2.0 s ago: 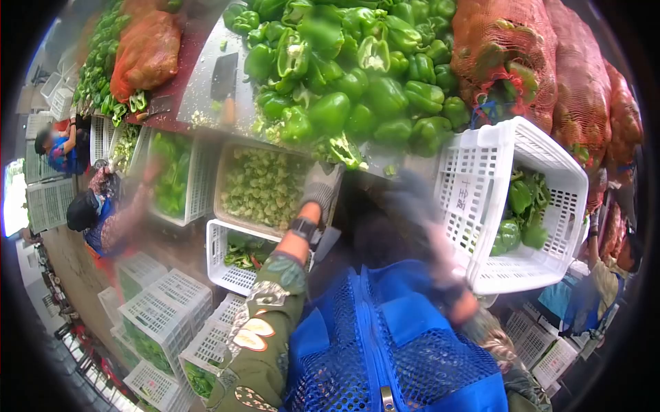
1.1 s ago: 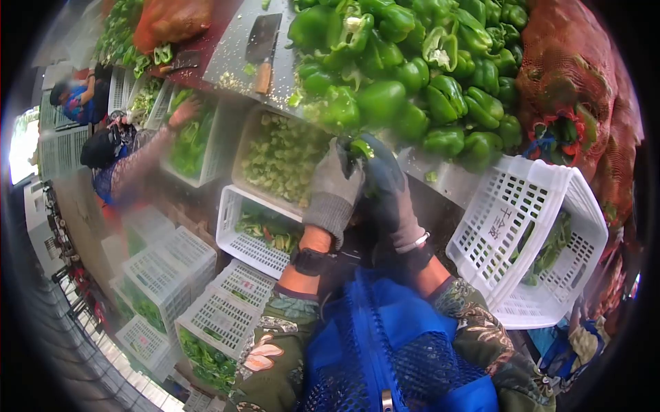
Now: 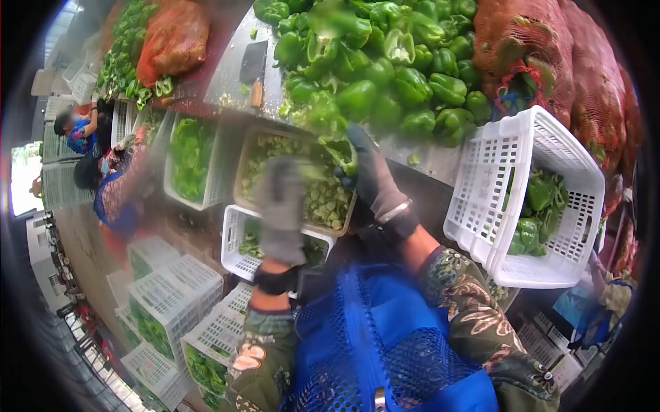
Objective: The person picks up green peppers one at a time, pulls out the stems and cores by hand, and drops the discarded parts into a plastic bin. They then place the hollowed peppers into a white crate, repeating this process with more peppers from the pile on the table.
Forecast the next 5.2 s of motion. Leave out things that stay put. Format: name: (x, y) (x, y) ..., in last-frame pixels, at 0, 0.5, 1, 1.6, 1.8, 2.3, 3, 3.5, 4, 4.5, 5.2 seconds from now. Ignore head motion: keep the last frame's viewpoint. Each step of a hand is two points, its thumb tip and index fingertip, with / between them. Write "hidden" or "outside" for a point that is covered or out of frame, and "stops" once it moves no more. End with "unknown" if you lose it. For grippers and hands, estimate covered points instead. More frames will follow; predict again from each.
split green pepper: (341, 154) (511, 151) hidden hidden hidden hidden hidden hidden hidden hidden hidden
green bell pepper: (323, 110) (323, 110) (323, 110) (323, 111) (323, 118) (331, 109) (362, 118) (360, 136) (360, 140) (322, 112) (393, 156)
left hand: (296, 173)/(287, 161) (362, 176)/(356, 152) (326, 167)/(325, 150) (325, 138)/(318, 111) (311, 125)/(304, 118) (329, 102)/(328, 97) (364, 108)/(362, 82) (334, 107)/(337, 111) (343, 100)/(344, 103) (313, 90)/(320, 91) (388, 150)/(397, 112)
right hand: (348, 132)/(339, 131) (459, 159)/(481, 137) (427, 187)/(430, 168) (320, 110)/(333, 101) (323, 115)/(335, 108) (335, 102)/(337, 86) (387, 100)/(364, 89) (359, 144)/(362, 123) (376, 141)/(371, 125) (409, 55)/(427, 52) (422, 121)/(392, 108)

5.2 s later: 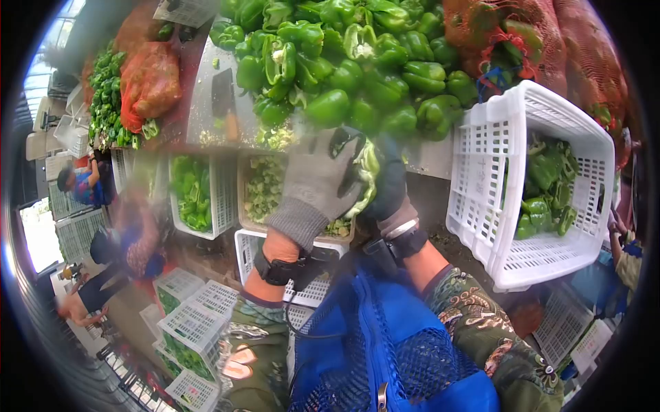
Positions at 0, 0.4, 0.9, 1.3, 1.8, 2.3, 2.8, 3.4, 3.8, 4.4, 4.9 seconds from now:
green bell pepper: (364, 177) (360, 249) (341, 260) (316, 274) hidden hidden hidden hidden hidden hidden hidden
large green bell pepper: (328, 108) (328, 108) (328, 108) (328, 108) (328, 108) (328, 108) (322, 113) (320, 112) (317, 108) (294, 164) (289, 175)
left hand: (353, 178)/(353, 136) (340, 214)/(344, 196) (308, 268)/(304, 248) (277, 302)/(268, 285) (241, 245)/(238, 239) (225, 260)/(227, 250) (285, 202)/(290, 196) (339, 243)/(334, 228) (294, 217)/(294, 207) (286, 177)/(263, 154) (283, 180)/(271, 161)
right hand: (385, 136)/(347, 132) (359, 256)/(354, 210) (351, 234)/(324, 223) (312, 281)/(307, 232) (575, 227)/(582, 193) (354, 132)/(358, 115) (329, 133)/(316, 98) (320, 128)/(310, 95) (312, 122)/(312, 92) (293, 184)/(283, 169) (269, 159)/(264, 154)

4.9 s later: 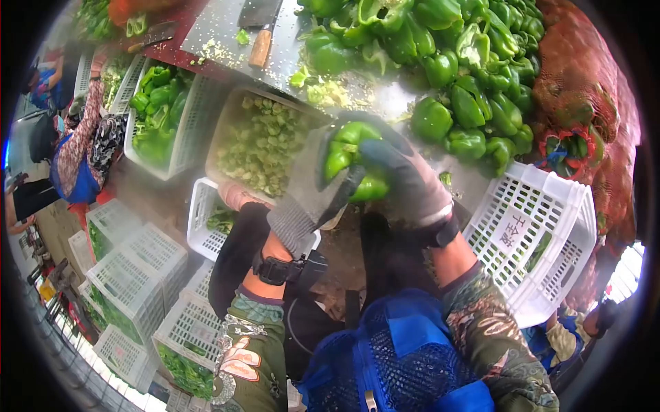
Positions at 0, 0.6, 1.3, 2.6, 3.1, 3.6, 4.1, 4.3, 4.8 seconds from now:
large green bell pepper: (356, 160) (401, 139) (439, 142) (364, 153) (348, 169) (601, 169) hidden hidden hidden
broken green pepper: hidden hidden hidden (410, 89) (410, 89) (410, 89) (394, 92) (391, 89) (394, 181)
left hand: (357, 170)/(340, 130) (358, 143)/(352, 127) (440, 170)/(429, 129) (287, 156)/(272, 133) (339, 174)/(336, 153) (306, 165)/(293, 148) (336, 180)/(323, 159) (338, 176)/(327, 154) (387, 209)/(375, 175)
right hand: (372, 137)/(346, 119) (399, 131)/(408, 111) (455, 164)/(461, 133) (374, 153)/(368, 132) (351, 181)/(344, 152) (605, 184)/(616, 156) (395, 107)/(403, 67) (388, 80)/(391, 54) (403, 181)/(401, 153)

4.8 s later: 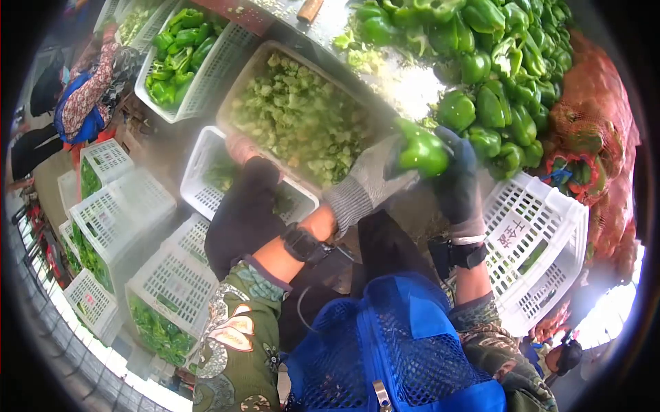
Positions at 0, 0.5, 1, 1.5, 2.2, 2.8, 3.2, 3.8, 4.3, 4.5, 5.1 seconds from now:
broken green pepper: (422, 150) (470, 156) (467, 154) (466, 149) (469, 140) (608, 268) hidden hidden hidden hidden hidden
green bell pepper: hidden hidden hidden hidden hidden hidden (527, 85) (430, 146) (427, 158) (423, 159) (402, 179)
left hand: (412, 174)/(405, 141) (330, 131)/(330, 117) (333, 165)/(329, 150) (424, 195)/(414, 180) (401, 211)/(389, 193) (377, 153)/(374, 141) (394, 199)/(388, 178) (429, 158)/(421, 117) (434, 183)/(423, 141) (423, 176)/(415, 140) (408, 183)/(403, 156)
right hand: (432, 151)/(433, 126) (468, 166)/(483, 146) (471, 161)/(476, 141) (452, 164)/(472, 141) (472, 143)/(464, 127) (609, 267)/(624, 256) (516, 90)/(544, 71) (412, 187)/(433, 106) (457, 152)/(423, 130) (435, 168)/(419, 143) (422, 167)/(391, 149)

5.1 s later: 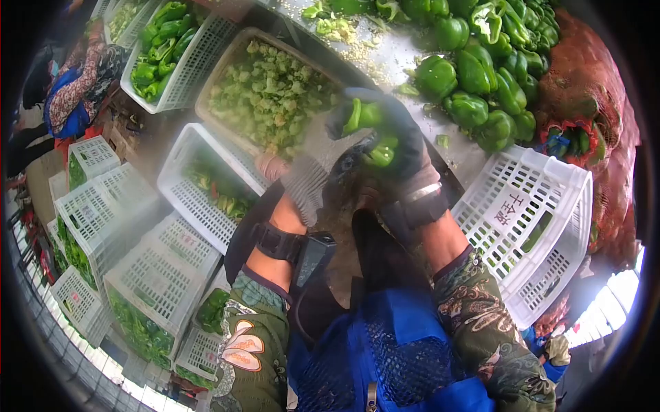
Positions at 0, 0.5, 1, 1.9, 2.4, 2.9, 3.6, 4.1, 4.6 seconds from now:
green bell pepper: (369, 130) (400, 112) (413, 118) (599, 234) hidden hidden hidden hidden hidden
green bell pepper: hidden hidden hidden hidden (476, 62) (518, 86) (437, 121) (450, 112) (369, 121)
left hand: (375, 132)/(371, 108) (365, 115)/(346, 79) (321, 101)/(316, 86) (305, 83)/(290, 62) (372, 136)/(360, 114) (415, 85)/(420, 72) (360, 35)/(351, 44) (417, 133)/(417, 90) (367, 152)/(346, 120)
right hand: (389, 109)/(354, 97) (453, 80)/(384, 64) (455, 93)/(402, 78) (605, 224)/(612, 204) (456, 72)/(474, 57) (500, 93)/(513, 68) (458, 105)/(443, 91) (460, 111)/(448, 88) (369, 116)/(356, 100)

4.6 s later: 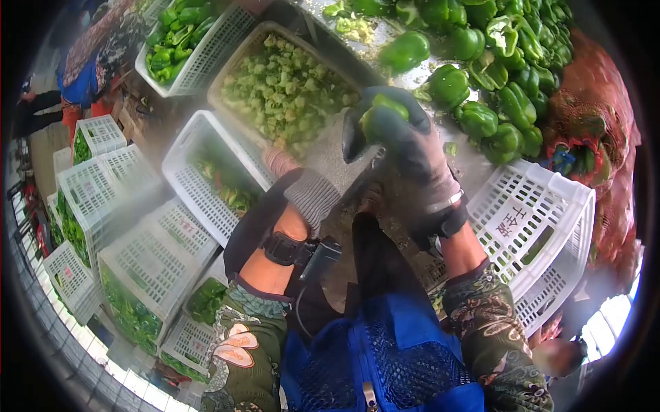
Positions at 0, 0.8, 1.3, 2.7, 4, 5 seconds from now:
green bell pepper: (383, 117) (342, 114) (365, 116) (333, 84) hidden hidden
small green bell pepper: (404, 51) (404, 51) (404, 51) (404, 51) (434, 56) (567, 207)
left hand: (378, 149)/(360, 116) (341, 92)/(331, 94) (322, 84)/(293, 58) (261, 69)/(243, 61) (420, 68)/(407, 38) (500, 233)/(505, 168)
right hand: (383, 111)/(371, 96) (356, 84)/(341, 84) (408, 65)/(367, 74) (346, 87)/(342, 67) (609, 269)/(618, 254) (562, 203)/(584, 156)

